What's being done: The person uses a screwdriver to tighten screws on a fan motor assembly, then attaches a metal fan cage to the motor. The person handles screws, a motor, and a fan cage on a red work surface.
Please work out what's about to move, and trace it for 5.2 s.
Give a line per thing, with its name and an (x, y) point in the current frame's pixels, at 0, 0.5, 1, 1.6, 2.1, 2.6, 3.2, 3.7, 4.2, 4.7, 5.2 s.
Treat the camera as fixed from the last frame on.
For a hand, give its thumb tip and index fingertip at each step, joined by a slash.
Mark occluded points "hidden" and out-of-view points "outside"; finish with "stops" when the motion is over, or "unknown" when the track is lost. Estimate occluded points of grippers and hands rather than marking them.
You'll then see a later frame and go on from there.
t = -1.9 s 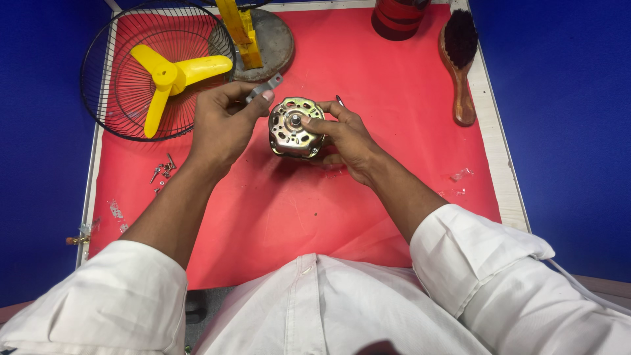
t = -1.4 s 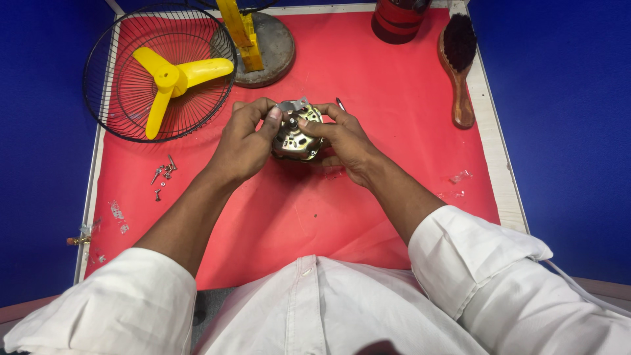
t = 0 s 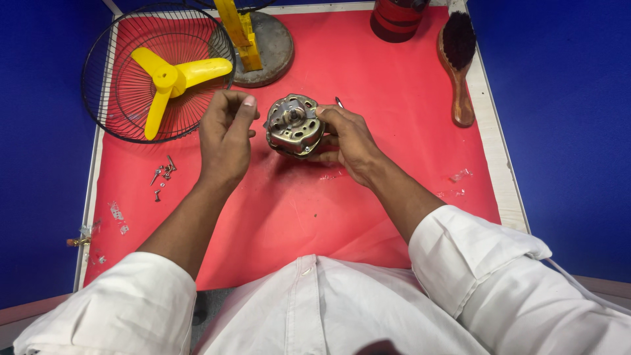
small grey metal bracket: (291, 115) (293, 110) (283, 118) (280, 118) (297, 112) hidden hidden hidden (302, 109) stops
small metal screw: hidden hidden (159, 171) (155, 148) (292, 101) (300, 102) (309, 102) (309, 101) (318, 100) (313, 107) (313, 108)
left hand: (250, 101)/(251, 104) (183, 145)/(179, 148) (155, 173)/(145, 167) (155, 152)/(154, 150) (284, 105)/(282, 102) (300, 107)/(299, 104) (304, 104)/(302, 100) (299, 106)/(303, 99) (296, 113)/(299, 95) (299, 113)/(301, 96) (306, 113)/(301, 97)
right hand: (320, 108)/(308, 115) (325, 107)/(309, 113) (313, 113)/(302, 112) (310, 114)/(300, 114) (315, 106)/(302, 110) (315, 106)/(303, 112) (311, 113)/(304, 98) (311, 110)/(305, 106) (322, 99)/(322, 101) (316, 108)/(318, 103) (319, 111)/(315, 106)

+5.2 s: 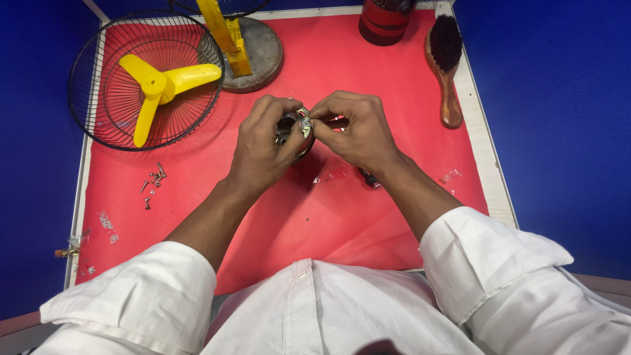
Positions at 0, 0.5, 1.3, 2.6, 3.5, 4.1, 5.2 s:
small metal screw: (308, 118) (307, 118) (307, 119) (310, 124) (295, 118) stops
screwdriver with black and red handle: (354, 149) (354, 149) (354, 149) (346, 138) (305, 37) (271, 33) (268, 50)
left hand: (302, 124)/(296, 108) (302, 124)/(298, 109) (303, 125)/(299, 108) (303, 124)/(300, 107) (289, 123)/(287, 103) stops
right hand: (314, 122)/(310, 116) (315, 123)/(311, 116) (313, 126)/(312, 119) (355, 162)/(366, 133) (315, 49)/outside (308, 45)/outside (309, 35)/(322, 7)

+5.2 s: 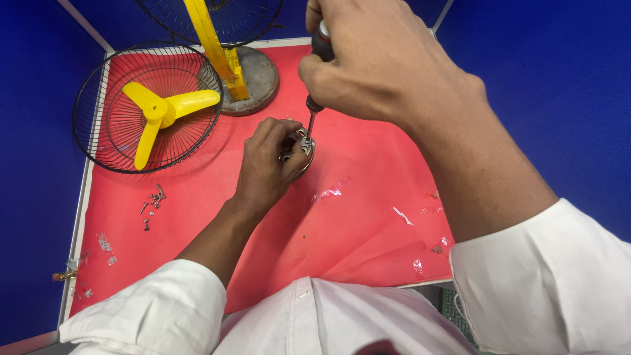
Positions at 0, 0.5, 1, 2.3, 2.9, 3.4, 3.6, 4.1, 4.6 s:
screwdriver with black and red handle: (317, 96) (318, 96) (317, 100) (317, 102) (314, 103) (321, 103) (318, 107) (320, 75) (312, 81)
right hand: (322, 68)/(332, 44) (308, 56)/(338, 51) (323, 75)/(332, 47) (316, 70)/(323, 49) (319, 79)/(319, 55) (306, 64)/(337, 40) (317, 71)/(333, 43) (313, 81)/(339, 50) (322, 99)/(333, 70)

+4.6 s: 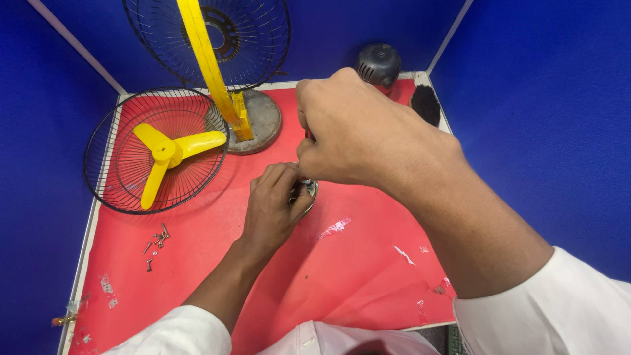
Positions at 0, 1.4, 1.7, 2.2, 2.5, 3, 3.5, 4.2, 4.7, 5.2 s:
screwdriver with black and red handle: (311, 136) (302, 168) (301, 165) (297, 168) (298, 167) (299, 167) (294, 173) (301, 170) (299, 170) (296, 169)
left hand: (308, 189)/(303, 176) (307, 212)/(293, 173) (305, 210)/(290, 172) (310, 209)/(291, 170) (306, 211)/(290, 171) (310, 207)/(288, 169) (313, 208)/(289, 171) (306, 206)/(285, 171) (309, 207)/(290, 172) (316, 204)/(289, 171)
right hand: (319, 152)/(329, 126) (309, 155)/(333, 141) (318, 159)/(316, 128) (301, 176)/(323, 154) (294, 167)/(334, 169) (305, 169)/(323, 149) (299, 170)/(314, 160) (301, 169)/(341, 175) (305, 168)/(333, 170) (300, 174)/(308, 161)

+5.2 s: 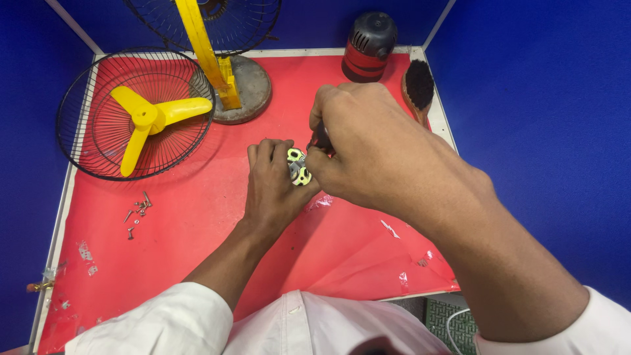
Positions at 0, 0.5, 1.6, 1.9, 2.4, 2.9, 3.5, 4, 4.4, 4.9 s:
small grey metal bracket: (294, 167) (292, 165) (296, 164) (297, 160) (298, 162) (297, 156) (297, 152) (293, 150) (289, 152) (294, 158)
screwdriver with black and red handle: (319, 139) (326, 134) (346, 164) (342, 167) (347, 167) stops
left hand: (318, 179)/(291, 144) (310, 177)/(289, 142) (323, 172)/(296, 141) (323, 170)/(297, 141) (317, 184)/(305, 138) (316, 182)/(297, 134) (317, 178)/(294, 127) (306, 184)/(282, 131) (306, 191)/(277, 133) (312, 195)/(288, 142)
right hand: (318, 146)/(326, 132) (324, 142)/(339, 138) (355, 182)/(362, 174) (339, 170)/(346, 154) (306, 165)/(303, 153) (318, 170)/(317, 139) (318, 168)/(314, 142) (303, 185)/(313, 135) (303, 190)/(307, 139) (313, 193)/(313, 141)

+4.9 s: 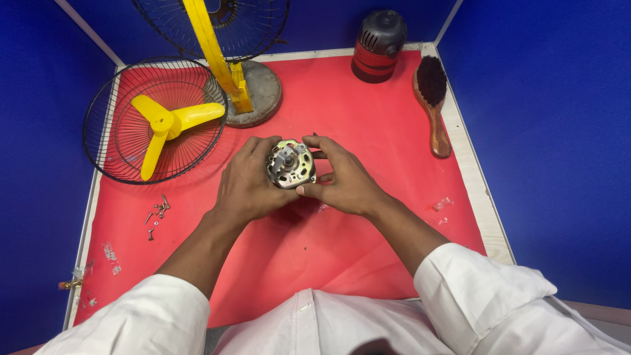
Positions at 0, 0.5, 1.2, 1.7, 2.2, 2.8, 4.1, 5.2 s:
metal fan motor: (291, 165) (266, 158) (269, 171) (279, 176) (280, 178) (281, 178) (220, 177) (212, 193)
screwdriver with black and red handle: (340, 164) (340, 164) (340, 164) (340, 164) (340, 164) (340, 164) (345, 171) (374, 134)
left hand: (302, 192)/(277, 140) (267, 153)/(261, 151) (256, 157)/(270, 168) (278, 165)/(273, 184) (279, 167)/(264, 184) (291, 215)/(283, 147) (243, 200)/(199, 155) (243, 87)/(238, 73)
right hand: (302, 191)/(303, 138) (303, 191)/(312, 158) (313, 170)/(309, 175) (325, 181)/(320, 185) (326, 180)/(323, 184) (323, 182)/(322, 184) (355, 189)/(355, 168) (343, 137)/(357, 114)

